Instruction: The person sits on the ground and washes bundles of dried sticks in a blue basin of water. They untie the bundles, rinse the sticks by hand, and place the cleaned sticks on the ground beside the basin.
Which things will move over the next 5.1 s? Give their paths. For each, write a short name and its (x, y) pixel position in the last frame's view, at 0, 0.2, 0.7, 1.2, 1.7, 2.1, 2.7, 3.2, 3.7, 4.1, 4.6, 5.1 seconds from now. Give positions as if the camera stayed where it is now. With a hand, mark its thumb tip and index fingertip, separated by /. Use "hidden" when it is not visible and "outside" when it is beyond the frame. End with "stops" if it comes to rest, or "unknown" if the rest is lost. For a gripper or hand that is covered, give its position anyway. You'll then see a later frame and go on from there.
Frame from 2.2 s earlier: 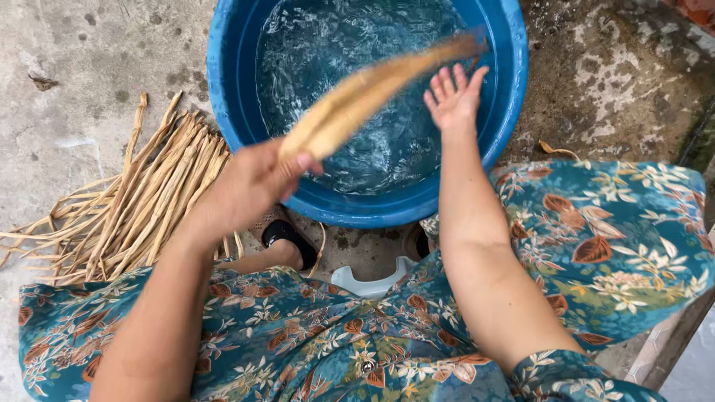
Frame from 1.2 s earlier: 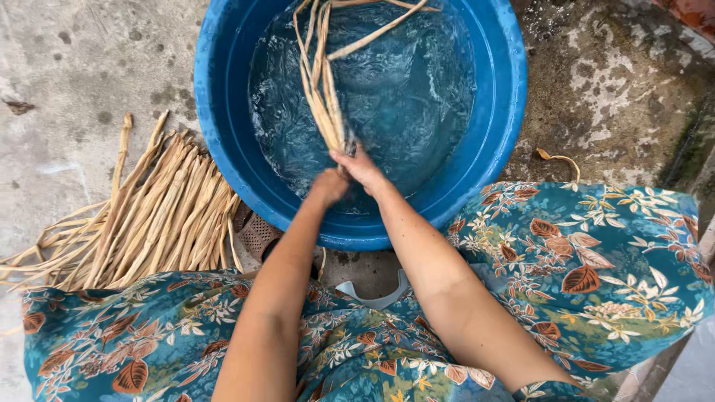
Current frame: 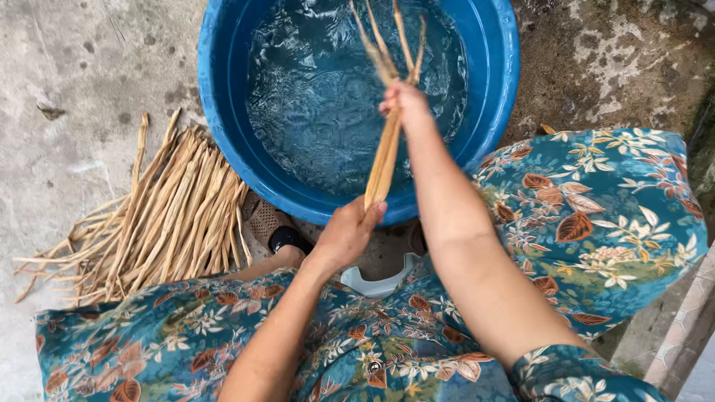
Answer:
bundle of dried sticks: (395, 106) (350, 92) (320, 68) (324, 71) (304, 123) (435, 33) outside (606, 163) (608, 135) stops
thin dried tie strip: (547, 130) (547, 130) (547, 130) (547, 130) (547, 130) (547, 130) (547, 130) (547, 130) (547, 130) (547, 130) (589, 136) (571, 139)
left hand: (376, 199)/(371, 210) (322, 168)/(318, 177) (357, 168)/(344, 158) (350, 128)/(349, 137) (258, 93)/(267, 99) (274, 80)/(307, 84) (293, 111)/(301, 110) (294, 127)/(298, 126) (288, 138)/(293, 135) (286, 145)/(289, 143) (292, 142)/(293, 141) (435, 192)/(434, 188)
right hand: (389, 65)/(382, 73) (453, 42)/(425, 46) (315, 140)/(316, 146) (341, 155)/(340, 162) (368, 129)/(377, 135) (569, 76)/(569, 83) outside (538, 173)/(526, 172) (501, 193)/(513, 202) (554, 212)/(559, 213) (522, 146)/(539, 128) (526, 151)/(533, 140)

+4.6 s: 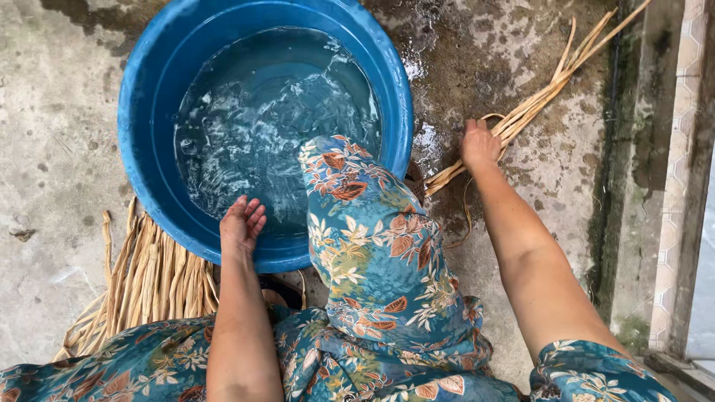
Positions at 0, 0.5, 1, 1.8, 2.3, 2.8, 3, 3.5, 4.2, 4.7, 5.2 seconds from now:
bundle of dried sticks: hidden hidden hidden hidden hidden (150, 276) (127, 275) (137, 160) (258, 136) (269, 144) (260, 150)
thin dried tie strip: (492, 116) (489, 119) hidden hidden hidden hidden hidden hidden (440, 146) stops
left hand: (241, 197)/(245, 195) (223, 250)/(216, 249) outside unknown
right hand: (459, 136)/(468, 115) (465, 139)/(469, 126) (438, 137)/(436, 128) (324, 174)/(296, 146) (362, 137)/(348, 113) (345, 141)/(331, 116) (343, 141)/(328, 117) (367, 133)/(356, 108) (290, 130)/(300, 111) (310, 169)/(308, 167) (318, 190)/(313, 188)

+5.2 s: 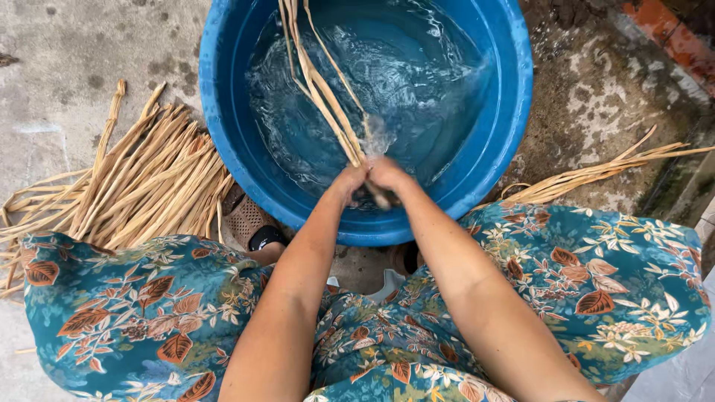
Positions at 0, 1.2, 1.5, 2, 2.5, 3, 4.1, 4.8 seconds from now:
bundle of dried sticks: (330, 100) (376, 120) (340, 99) (369, 122) (335, 95) (344, 76) (335, 87) (369, 83)
left hand: (375, 160)/(377, 165) (310, 200)/(313, 190) (332, 171)/(334, 192) (308, 192)/(314, 206) (326, 166)/(334, 161) (326, 172)/(321, 164) (312, 156)/(322, 161) (332, 157)/(344, 157)
right hand: (366, 169)/(360, 164) (453, 71)/(421, 75) (302, 132)/(302, 135) (470, 81)/(444, 90) (312, 121)/(305, 109) (369, 128)/(364, 135) (294, 124)/(288, 122) (424, 56)/(370, 61)

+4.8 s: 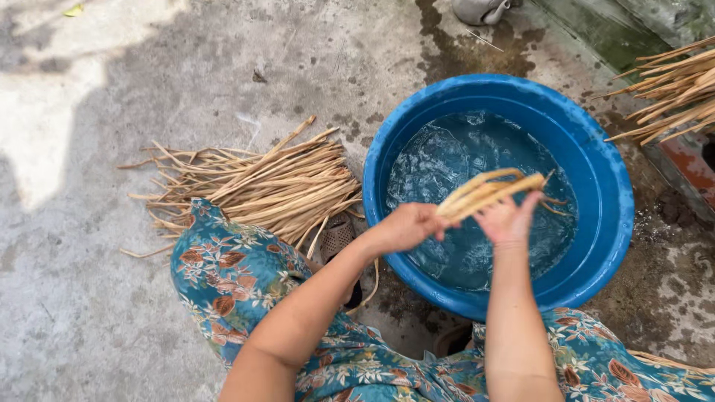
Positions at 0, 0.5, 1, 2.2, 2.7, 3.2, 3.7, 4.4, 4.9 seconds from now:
bundle of dried sticks: (492, 190) (494, 218) (465, 187) (447, 197) (456, 194) (473, 191) (434, 210) (550, 309) (640, 386)
left hand: (444, 224)/(451, 229) (464, 274)/(453, 291) (424, 230)/(421, 250) (436, 231)/(428, 234) (443, 229)/(432, 242) (443, 232)/(430, 234) (421, 176)/(422, 180) (426, 187)/(429, 189) (408, 195)/(409, 195)
right hand: (541, 191)/(491, 179) (495, 192)/(487, 189) (447, 187)/(425, 191) (431, 229)/(428, 229) (412, 235)/(409, 231) (448, 245)/(446, 240) (501, 249)/(495, 259) outside (608, 394)/(597, 387)

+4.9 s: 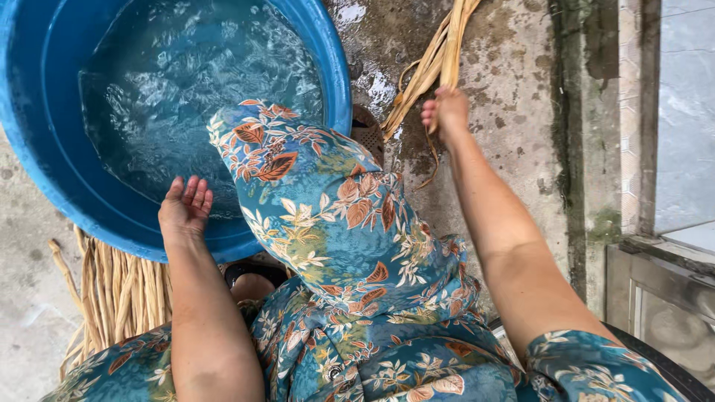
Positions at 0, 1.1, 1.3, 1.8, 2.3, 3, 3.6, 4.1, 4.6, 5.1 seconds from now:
bundle of dried sticks: hidden hidden hidden (78, 306) (79, 305) (139, 305) (4, 271) (150, 134) (175, 136) (163, 120)
left hand: (174, 176)/(179, 170) (6, 292)/outside (78, 298)/(65, 309) (104, 278)/(49, 299) (97, 282)/(86, 289) (157, 275)/(143, 273) (13, 257)/(13, 251) (179, 133)/(172, 96) (199, 147)/(204, 153) (212, 138)/(237, 138)

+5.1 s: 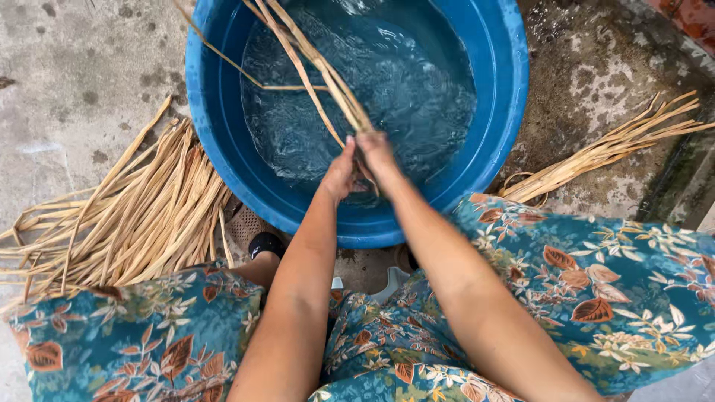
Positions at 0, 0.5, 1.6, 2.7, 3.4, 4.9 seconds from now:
bundle of dried sticks: (324, 84) (346, 91) (319, 100) (423, 114) (367, 92) (330, 67)
left hand: (352, 127)/(365, 140) (340, 105)/(362, 112) (349, 151)/(349, 162) (400, 156)/(396, 164) (362, 169)/(345, 173) (324, 121)/(335, 119)
right hand: (350, 123)/(351, 126) (349, 120)/(346, 116) (367, 113)/(387, 109) (473, 56)/(440, 61) (357, 108)/(360, 113) (426, 92)/(411, 98)

